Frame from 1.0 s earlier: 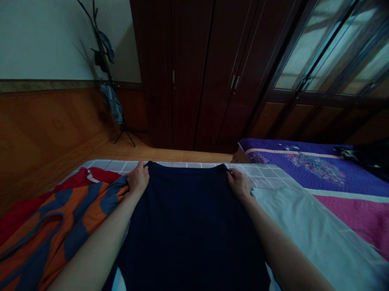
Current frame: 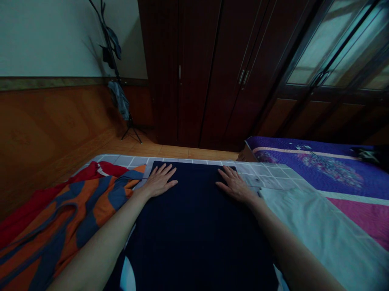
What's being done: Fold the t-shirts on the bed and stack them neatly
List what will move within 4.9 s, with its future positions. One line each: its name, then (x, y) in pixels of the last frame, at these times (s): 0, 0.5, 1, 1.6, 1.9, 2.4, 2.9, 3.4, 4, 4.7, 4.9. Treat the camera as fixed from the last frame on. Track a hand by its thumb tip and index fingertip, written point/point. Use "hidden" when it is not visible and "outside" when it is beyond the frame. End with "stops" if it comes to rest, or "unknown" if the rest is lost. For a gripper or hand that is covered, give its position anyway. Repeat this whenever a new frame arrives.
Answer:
navy polo t-shirt with light blue trim: (196, 234) (196, 234) (196, 234) (196, 234) (204, 249) (197, 264) (187, 271) (183, 258) (184, 257) (185, 259) (184, 255)
left hand: (175, 180)/(175, 169) (167, 192)/(169, 177) outside outside outside outside unknown
right hand: (217, 182)/(219, 170) (213, 183)/(215, 170) (181, 197)/(183, 179) (153, 239)/(156, 207) outside unknown

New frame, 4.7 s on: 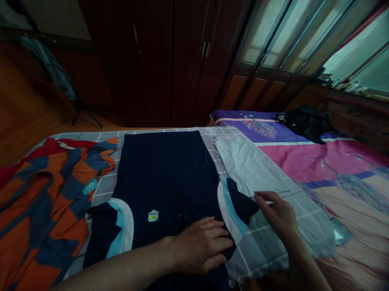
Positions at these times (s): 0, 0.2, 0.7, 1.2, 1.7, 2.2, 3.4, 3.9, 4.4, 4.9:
left hand: (227, 265)/(236, 247) (226, 265)/(234, 248) (227, 266)/(234, 249) (225, 263)/(233, 250) (226, 264)/(231, 248) (225, 265)/(233, 249) (214, 234)/(225, 224) (213, 224)/(214, 222) (214, 233)/(215, 224) (160, 194)/(162, 192)
right hand: (253, 195)/(252, 194) (233, 181)/(232, 178) (231, 176)/(233, 179) (224, 175)/(226, 176) (246, 187)/(250, 190) (252, 204)/(254, 205) (240, 225)/(235, 223) (241, 220)/(238, 222) (212, 198)/(207, 182) (192, 204)/(187, 185)

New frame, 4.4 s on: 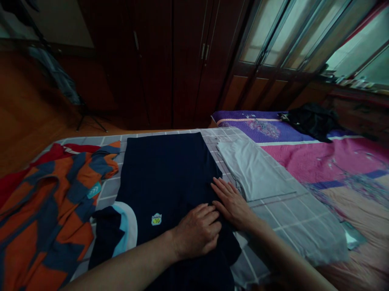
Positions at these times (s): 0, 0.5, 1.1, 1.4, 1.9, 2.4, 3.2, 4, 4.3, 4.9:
navy polo t-shirt with light blue trim: (171, 204) (173, 209) (180, 200) (181, 198) (183, 198) (181, 199) (182, 200) (181, 196) stops
left hand: (218, 237)/(219, 228) (163, 198)/(165, 196) (91, 235)/(92, 234) (53, 255)/(53, 246) (83, 233)/(78, 245) (84, 230)/(85, 232) (129, 198)/(137, 188) (124, 196)/(123, 200) (124, 196)/(123, 199) (128, 197)/(128, 199)
right hand: (215, 201)/(210, 185) (195, 207)/(189, 188) (132, 273)/(122, 234) (131, 289)/(117, 247) outside/(114, 257) (131, 277)/(118, 238) (148, 222)/(138, 214) (149, 236)/(139, 236) (151, 236)/(144, 237) (147, 247)/(151, 246)

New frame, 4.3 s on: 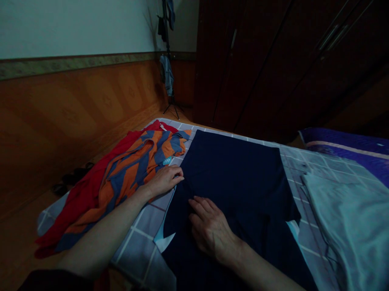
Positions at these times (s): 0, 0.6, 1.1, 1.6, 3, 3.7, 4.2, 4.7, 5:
navy polo t-shirt with light blue trim: (234, 210) (233, 210) (233, 209) (230, 214) (228, 216) (228, 221) (227, 235) (232, 183) (232, 180)
left hand: (184, 177)/(182, 179) (188, 180)/(187, 182) (193, 197)/(198, 186) (195, 203)/(205, 185) (167, 247)/(188, 256) (160, 246)/(190, 254) (164, 260)/(183, 271) (208, 153)/(208, 151) (207, 155)/(205, 149)
right hand: (194, 226)/(189, 222) (189, 232)/(192, 234) (188, 236)/(192, 237) (195, 239)/(199, 234) outside outside unknown

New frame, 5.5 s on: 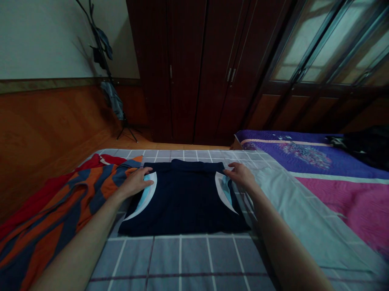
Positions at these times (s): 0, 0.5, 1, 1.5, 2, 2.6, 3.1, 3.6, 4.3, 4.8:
left hand: (152, 181)/(154, 170) (164, 181)/(167, 171) (181, 198)/(183, 185) (181, 198)/(183, 186) (181, 198)/(183, 186) (181, 198)/(182, 185) (180, 198)/(183, 185) (181, 198)/(183, 185) (145, 176)/(146, 178) (148, 173)/(145, 173)
right hand: (225, 172)/(227, 168) (229, 174)/(227, 170) (229, 201)/(237, 210) (234, 204)/(239, 206) (238, 213)/(236, 210) (224, 183)/(229, 187) (222, 174)/(224, 173) (215, 177)/(222, 169) (202, 188)/(211, 177) (202, 189)/(211, 177)

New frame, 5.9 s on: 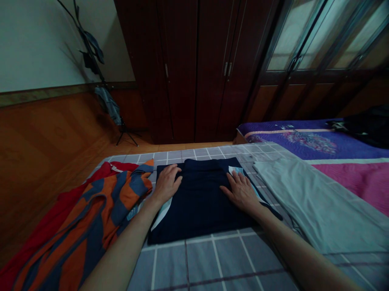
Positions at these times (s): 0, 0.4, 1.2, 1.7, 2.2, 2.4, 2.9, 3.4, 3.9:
left hand: (179, 177)/(181, 171) (184, 178)/(184, 174) (184, 183)/(187, 174) (186, 184)/(186, 172) (191, 189)/(184, 171) (191, 191)/(187, 169) (196, 198)/(195, 180) (199, 233)/(204, 206) (206, 243)/(209, 215)
right hand: (222, 187)/(228, 174) (217, 163)/(224, 166) (214, 162)/(216, 158) (187, 175)/(188, 165) (197, 184)/(203, 168) (197, 187)/(202, 170) (212, 229)/(212, 200) (239, 217)/(241, 196) (206, 223)/(202, 201)

